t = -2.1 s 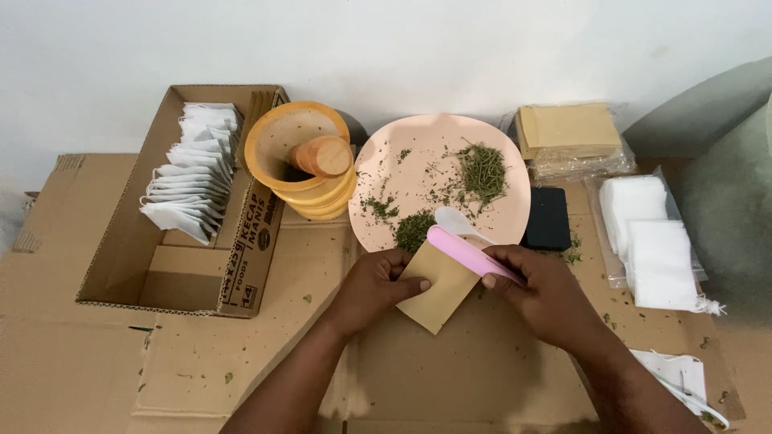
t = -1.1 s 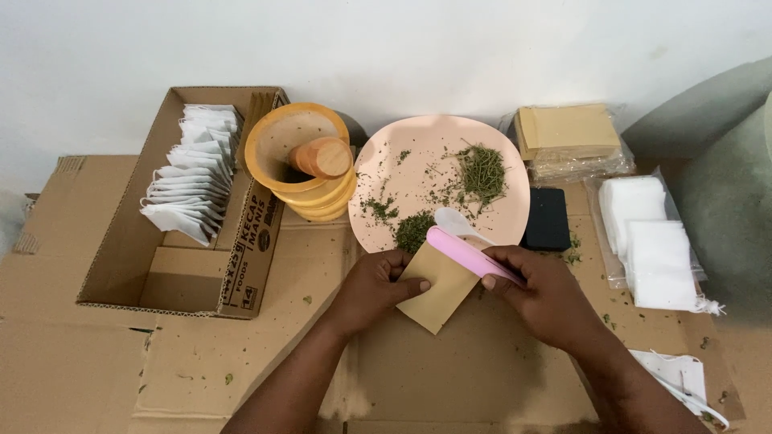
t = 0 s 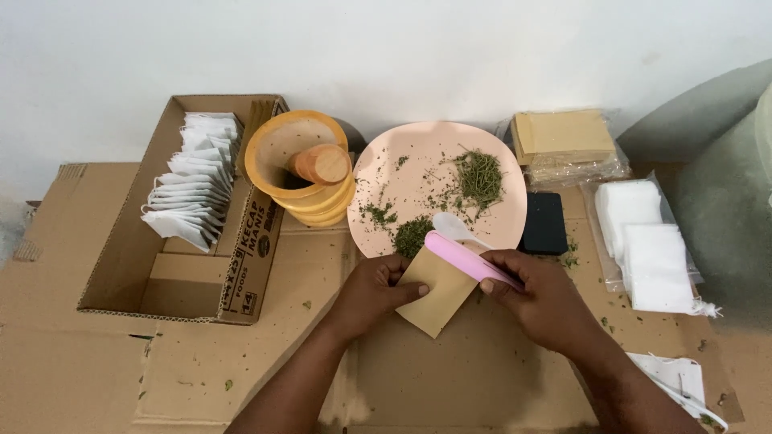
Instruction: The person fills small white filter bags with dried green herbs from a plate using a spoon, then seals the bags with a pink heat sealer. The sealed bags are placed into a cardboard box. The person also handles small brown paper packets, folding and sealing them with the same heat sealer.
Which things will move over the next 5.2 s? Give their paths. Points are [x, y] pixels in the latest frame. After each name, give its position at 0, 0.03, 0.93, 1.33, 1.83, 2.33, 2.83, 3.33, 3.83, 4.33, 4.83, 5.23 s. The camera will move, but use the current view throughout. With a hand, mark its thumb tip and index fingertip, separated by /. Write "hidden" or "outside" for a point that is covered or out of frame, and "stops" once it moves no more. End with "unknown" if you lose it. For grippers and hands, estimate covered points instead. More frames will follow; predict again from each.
pink heat sealer: [480, 266] [480, 266] [480, 265] [480, 264] [576, 200] [581, 221] [578, 234] [558, 225] stops
brown paper packet: [438, 291] [438, 290] [438, 290] [438, 289] [438, 282] [439, 282] [439, 282] [433, 276] [375, 277] [183, 176] [214, 118] [213, 112]
left hand: [427, 285]/[424, 278] [426, 285]/[424, 278] [429, 284]/[425, 278] [429, 289]/[425, 278] [426, 285]/[428, 273] [427, 285]/[428, 275] [426, 287]/[426, 277] [425, 278]/[423, 272] [362, 283]/[364, 272] [184, 187]/[143, 210] [213, 133]/[192, 134] [209, 135]/[208, 136]
right hand: [489, 275]/[479, 257] [489, 275]/[479, 257] [490, 277]/[480, 258] [491, 276]/[481, 256] [571, 220]/[587, 187] [571, 229]/[588, 212] [570, 237]/[587, 246] [504, 260]/[499, 239] [420, 289]/[423, 258] [436, 290]/[437, 259] [433, 286]/[433, 261] [416, 287]/[418, 258]

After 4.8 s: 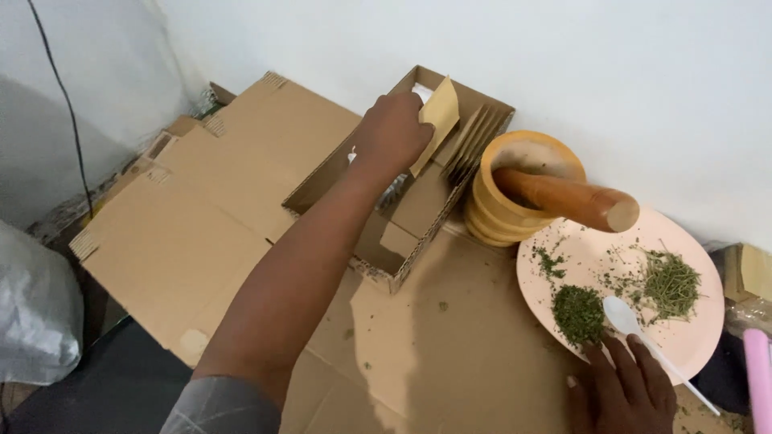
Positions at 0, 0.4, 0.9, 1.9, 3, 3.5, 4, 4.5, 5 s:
brown paper packet: [437, 123] [424, 112] [427, 113] [422, 123] [416, 121] [410, 144] stops
white filter bag with drawstring: hidden hidden hidden hidden hidden hidden hidden [325, 198] [302, 189]
left hand: [416, 132]/[405, 129] [403, 130]/[401, 130] [406, 133]/[411, 137] [418, 123]/[414, 137] [414, 122]/[413, 135] [374, 121]/[374, 109] [328, 214]/[316, 210] [323, 220]/[315, 223] [290, 211]/[288, 207]
right hand: [577, 371]/[588, 346] [561, 365]/[574, 337] stops

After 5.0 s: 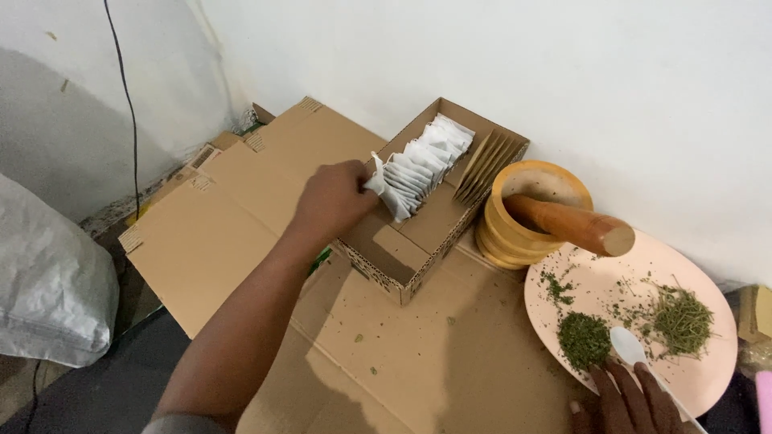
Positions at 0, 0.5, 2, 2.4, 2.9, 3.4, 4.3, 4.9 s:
white filter bag with drawstring: [379, 182] [439, 229] [637, 380] [641, 395] [649, 409] [640, 411] [644, 411] [638, 415]
left hand: [366, 197]/[363, 194] [422, 252]/[422, 241] [622, 397]/[632, 383] [636, 395]/[636, 383] [644, 398]/[597, 406] [646, 401]/[650, 403] [638, 396]/[641, 396] [637, 398]/[641, 396]
right hand: [580, 396]/[597, 367] [574, 396]/[587, 362] [667, 419]/[663, 390] [659, 420]/[645, 407] [675, 423]/[662, 408] [659, 421]/[653, 413] [692, 431]/[694, 402] [654, 423]/[663, 396]

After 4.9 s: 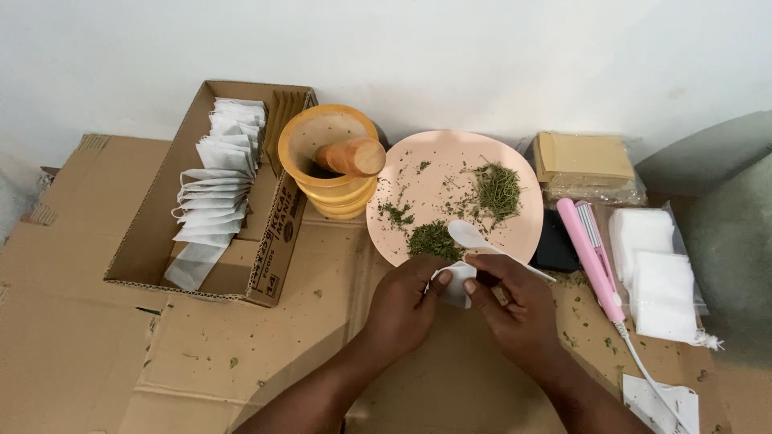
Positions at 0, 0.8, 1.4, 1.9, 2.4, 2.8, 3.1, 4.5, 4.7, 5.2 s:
white filter bag with drawstring: [456, 285] [446, 292] [445, 274] [446, 270] [448, 271] [447, 273] [448, 274] [449, 272] [447, 269] [451, 265]
left hand: [445, 273]/[455, 268] [440, 278]/[456, 259] [448, 275]/[444, 241] [456, 287]/[446, 235] [457, 295]/[450, 241] [459, 294]/[450, 241] [459, 296]/[452, 243] [459, 291]/[452, 241] [455, 286]/[446, 239] [453, 284]/[445, 235]
right hand: [470, 283]/[468, 259] [455, 293]/[453, 284] [471, 275]/[465, 270] [466, 266]/[461, 275] [472, 266]/[472, 276] [464, 265]/[463, 276] [470, 262]/[471, 274] [478, 259]/[474, 270] [468, 260]/[463, 267] [489, 239]/[480, 236]

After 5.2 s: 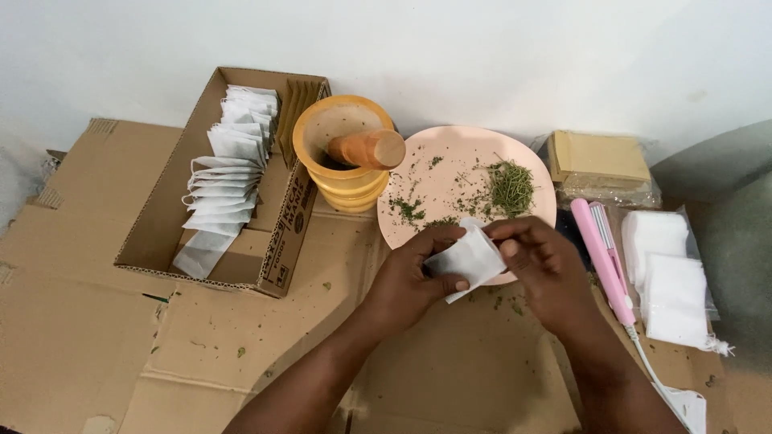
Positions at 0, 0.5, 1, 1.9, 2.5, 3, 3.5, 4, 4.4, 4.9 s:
left hand: [467, 281]/[460, 231] [463, 269]/[447, 220] [447, 251]/[450, 253] [462, 257]/[459, 248] [463, 264]/[457, 243] [464, 264]/[462, 245] [453, 253]/[460, 240] [465, 264]/[463, 244] [454, 254]/[455, 245] [455, 254]/[452, 252]
right hand: [506, 237]/[496, 233] [489, 250]/[495, 228] [497, 246]/[491, 234] [478, 259]/[482, 242] [477, 257]/[475, 251] [477, 253]/[472, 261] [478, 262]/[467, 267] [481, 254]/[479, 260] [491, 249]/[493, 230] [480, 261]/[479, 239]

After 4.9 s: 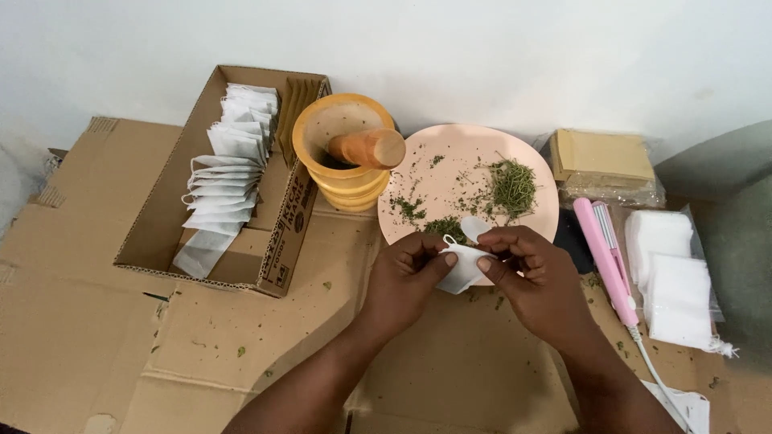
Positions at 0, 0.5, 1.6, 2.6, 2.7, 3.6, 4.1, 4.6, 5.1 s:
white filter bag with drawstring: [462, 268] [457, 269] [473, 256] [461, 248] [459, 245] [451, 238] [449, 237] [440, 231] [433, 224]
left hand: [456, 254]/[453, 252] [441, 242]/[453, 260] [465, 269]/[463, 260] [456, 261]/[447, 230] [454, 258]/[445, 230] [446, 249]/[441, 226] [444, 247]/[439, 224] [437, 242]/[436, 219] [430, 238]/[427, 214]
right hand: [481, 261]/[481, 239] [483, 259]/[480, 242] [502, 247]/[496, 234] [513, 246]/[501, 228] [497, 259]/[496, 233] [499, 249]/[505, 219] [504, 252]/[501, 228] [602, 233]/[619, 214] [596, 272]/[619, 251]

